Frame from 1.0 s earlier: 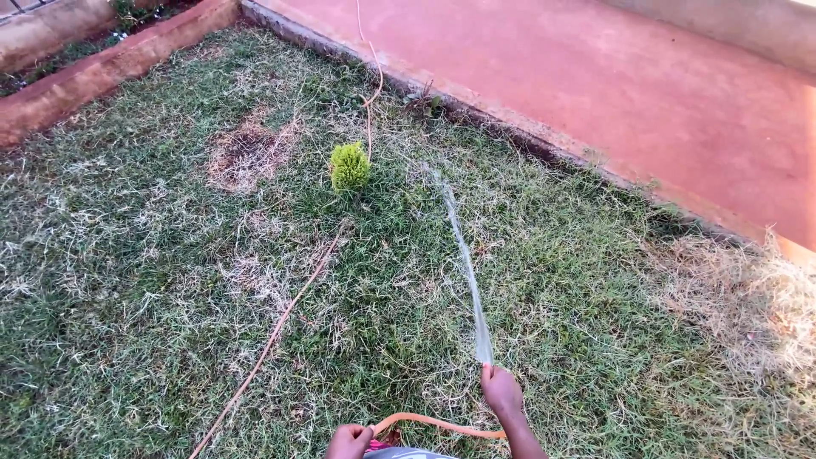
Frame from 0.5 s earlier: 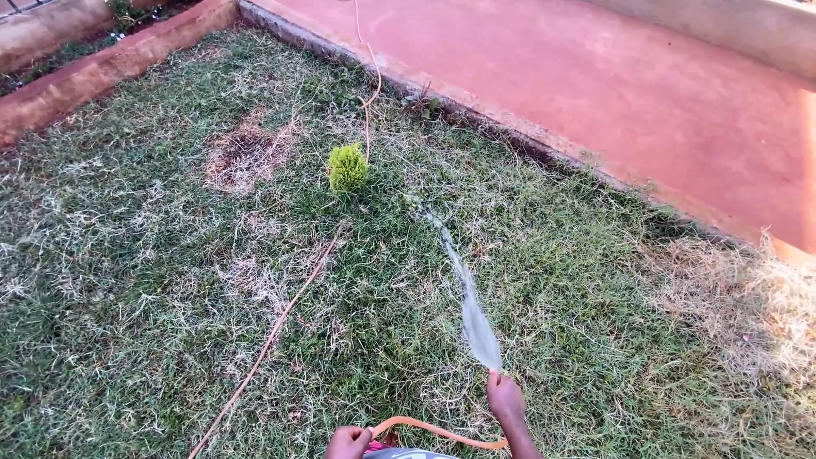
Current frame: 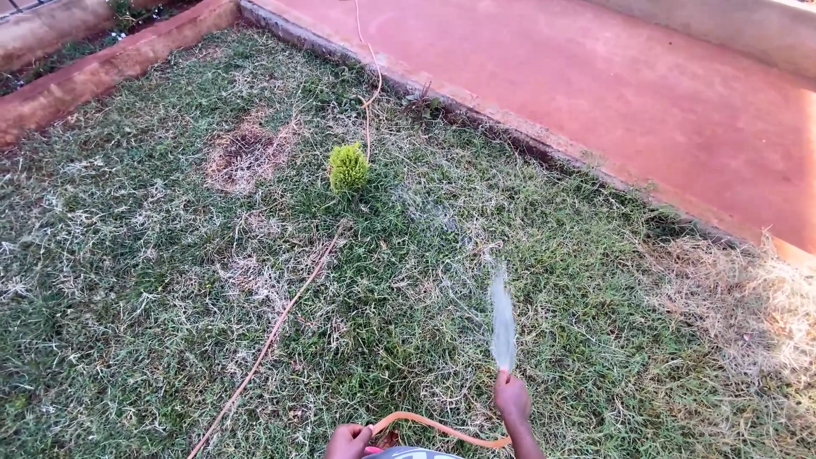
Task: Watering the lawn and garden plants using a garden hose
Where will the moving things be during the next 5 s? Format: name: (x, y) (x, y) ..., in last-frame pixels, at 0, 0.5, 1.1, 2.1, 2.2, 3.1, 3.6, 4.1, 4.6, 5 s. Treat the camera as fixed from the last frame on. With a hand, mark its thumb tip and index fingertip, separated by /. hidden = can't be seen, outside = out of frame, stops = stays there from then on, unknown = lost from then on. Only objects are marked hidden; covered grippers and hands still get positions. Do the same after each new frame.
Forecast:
orange garden hose: (436, 426) (434, 421) (432, 431) (429, 440) (430, 440) (411, 440) (404, 442) (428, 444) (412, 441) (423, 439)
left hand: (373, 426)/(362, 446) (370, 427)/(363, 447) (371, 432)/(370, 452) (370, 434)/(367, 450) (371, 434)/(375, 449) (381, 431)/(379, 450) (378, 434)/(379, 454) (369, 441)/(374, 455) stops
right hand: (502, 374)/(494, 391) (503, 363)/(496, 382) (483, 375)/(480, 391) (485, 391)/(480, 410) (484, 395)/(481, 412) (507, 428)/(500, 446) (484, 415)/(482, 438) (478, 395)/(476, 417) (497, 408)/(493, 428) (542, 442)/outside

